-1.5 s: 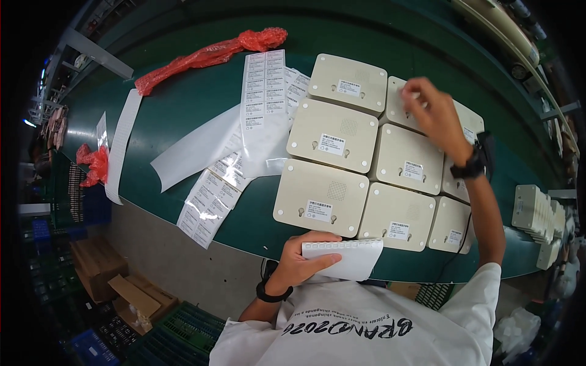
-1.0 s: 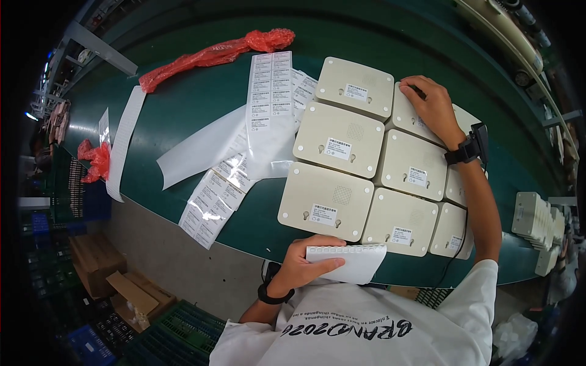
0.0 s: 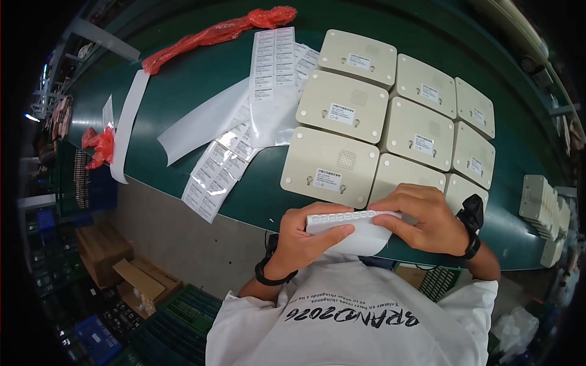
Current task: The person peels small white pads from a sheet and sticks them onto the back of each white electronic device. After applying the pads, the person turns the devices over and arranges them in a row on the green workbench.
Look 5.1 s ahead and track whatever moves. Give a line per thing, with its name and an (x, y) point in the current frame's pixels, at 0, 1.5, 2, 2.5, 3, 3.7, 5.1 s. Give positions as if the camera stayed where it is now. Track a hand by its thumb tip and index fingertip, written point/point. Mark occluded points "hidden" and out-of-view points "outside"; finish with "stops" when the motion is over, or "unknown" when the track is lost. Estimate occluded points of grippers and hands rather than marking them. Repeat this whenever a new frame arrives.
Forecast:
white sheet of adhesive pads: (357, 233) hidden (342, 232) (342, 232) (363, 235) (371, 240) (375, 242)
right hand: (385, 225)/(376, 210) (459, 121)/(457, 106) (455, 80)/(453, 76) (455, 95)/(452, 81) (413, 230)/(405, 211) (424, 232)/(426, 225) (427, 243)/(425, 227)

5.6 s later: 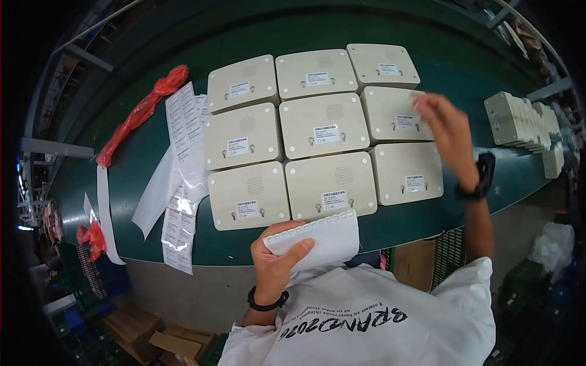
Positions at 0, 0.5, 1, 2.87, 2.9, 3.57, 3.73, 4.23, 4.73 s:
left hand: (310, 242)/(301, 224) (309, 241)/(301, 224) (312, 242)/(303, 224) (310, 248)/(308, 236) (308, 248)/(306, 235) (289, 244)/(287, 229) (289, 244)/(288, 229) (289, 243)/(287, 230) (288, 245)/(289, 235)
right hand: (422, 113)/(418, 109) (429, 99)/(425, 96) (430, 113)/(430, 98) (326, 225)/(317, 221) (330, 215)/(320, 210) (376, 77)/(373, 69) (375, 82)/(368, 72) (378, 70)/(372, 63) (363, 49)/(362, 45)

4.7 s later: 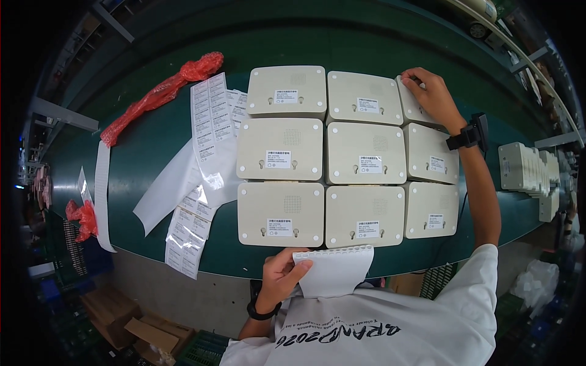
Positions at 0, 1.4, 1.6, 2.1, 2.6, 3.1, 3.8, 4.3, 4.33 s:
white sheet of adhesive pads: (334, 271) (371, 278) (364, 267) (357, 267) (350, 267) (350, 270) (349, 270) (131, 225) (131, 220)
left hand: (306, 264)/(307, 253) (347, 261)/(346, 249) (329, 263)/(327, 252) unknown
right hand: (406, 81)/(404, 77) (385, 240)/(385, 233) (455, 118)/(453, 112) (450, 117)/(451, 111) (449, 115)/(452, 103) (445, 86)/(439, 87) (439, 88)/(438, 88) (437, 86)/(433, 87) (437, 86)/(433, 86)

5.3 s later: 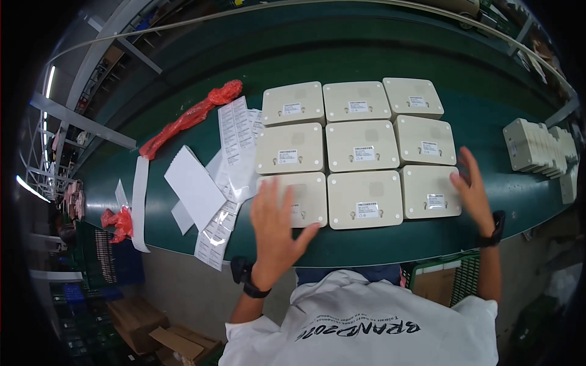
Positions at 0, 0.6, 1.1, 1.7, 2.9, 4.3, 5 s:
white electronic device: (430, 191) (443, 226) (497, 163) (502, 158) stops
white electronic device: (426, 141) (426, 141) (428, 143) (471, 160) (482, 160) stops
white electronic device: (413, 97) (413, 97) (413, 97) (408, 100) (459, 149) stops
white electronic device: (356, 101) (356, 101) (356, 101) (356, 101) (438, 141) (426, 145) (426, 145)
white electronic device: (362, 145) (362, 145) (362, 145) (362, 145) (367, 163) (402, 139) (402, 139)
white electronic device: (364, 199) (373, 217) (369, 218) (369, 218) (369, 218) (359, 173) (363, 143)
white electronic device: (289, 148) (289, 148) (289, 148) (289, 148) (289, 148) (302, 148) (297, 168)
left hand: (317, 221)/(295, 186) (392, 227)/(395, 195) (418, 161)/(416, 122) (407, 105)/(398, 75) (343, 167)/(358, 142) (304, 168)/(289, 124) (291, 186)/(273, 142)
right hand: (453, 169)/(460, 146) (453, 229)/(477, 201) (489, 183)/(510, 167) (463, 184)/(486, 166) (434, 168)/(451, 145) (368, 205)/(370, 169) (321, 194)/(324, 156)

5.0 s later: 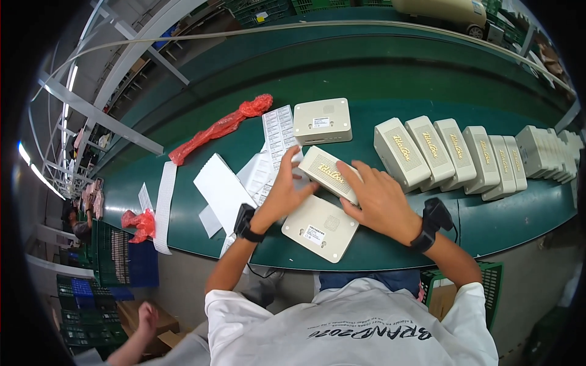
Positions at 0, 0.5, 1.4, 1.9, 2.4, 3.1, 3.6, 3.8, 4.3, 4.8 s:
white electronic device: (330, 174) (351, 156) (340, 168) stops
white electronic device: (320, 228) (323, 231) (342, 164) (347, 161) stops
left hand: (321, 193)/(304, 152) (318, 240)/(321, 197) (342, 191)/(336, 167) (319, 202)/(314, 191) (335, 214)/(331, 201) (222, 337)/(220, 332) (298, 310)/(304, 290) (294, 310)/(302, 289) (295, 305)/(295, 288) (260, 177)/(267, 172)
right hand: (350, 200)/(352, 165) (364, 187)/(368, 153) (355, 187)/(347, 157) (361, 178)/(351, 146) (248, 252)/(228, 213) (270, 291)/(233, 275) (262, 279)/(241, 272) (261, 267)/(241, 267) (254, 264)/(234, 245) (271, 292)/(249, 288)

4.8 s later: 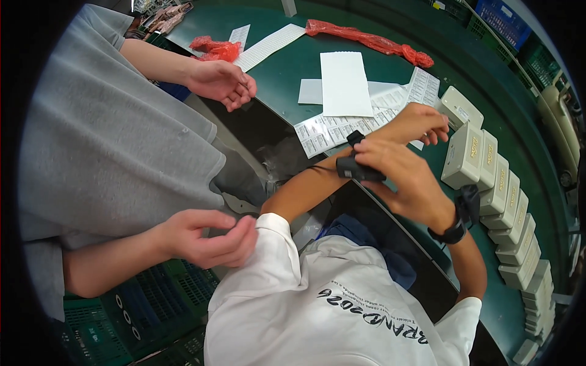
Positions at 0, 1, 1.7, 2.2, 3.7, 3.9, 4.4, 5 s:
white electronic device: (461, 109) (461, 109) (461, 109) (461, 109) (461, 109) (461, 109) (469, 120) (441, 106)
left hand: (430, 102)/(440, 105) (443, 194)/(455, 208) (457, 249)/(473, 234) (461, 218)/(466, 215) (458, 119)/(457, 115) (468, 157)/(467, 141) (459, 124)/(472, 96) (453, 104)/(460, 90)
right hand: (368, 183)/(362, 160) (454, 152)/(457, 137) (367, 261)/(364, 262) (489, 142)/(493, 134) (407, 197)/(416, 175) (432, 211)/(446, 187) (460, 181)/(480, 155) (459, 183)/(479, 158)

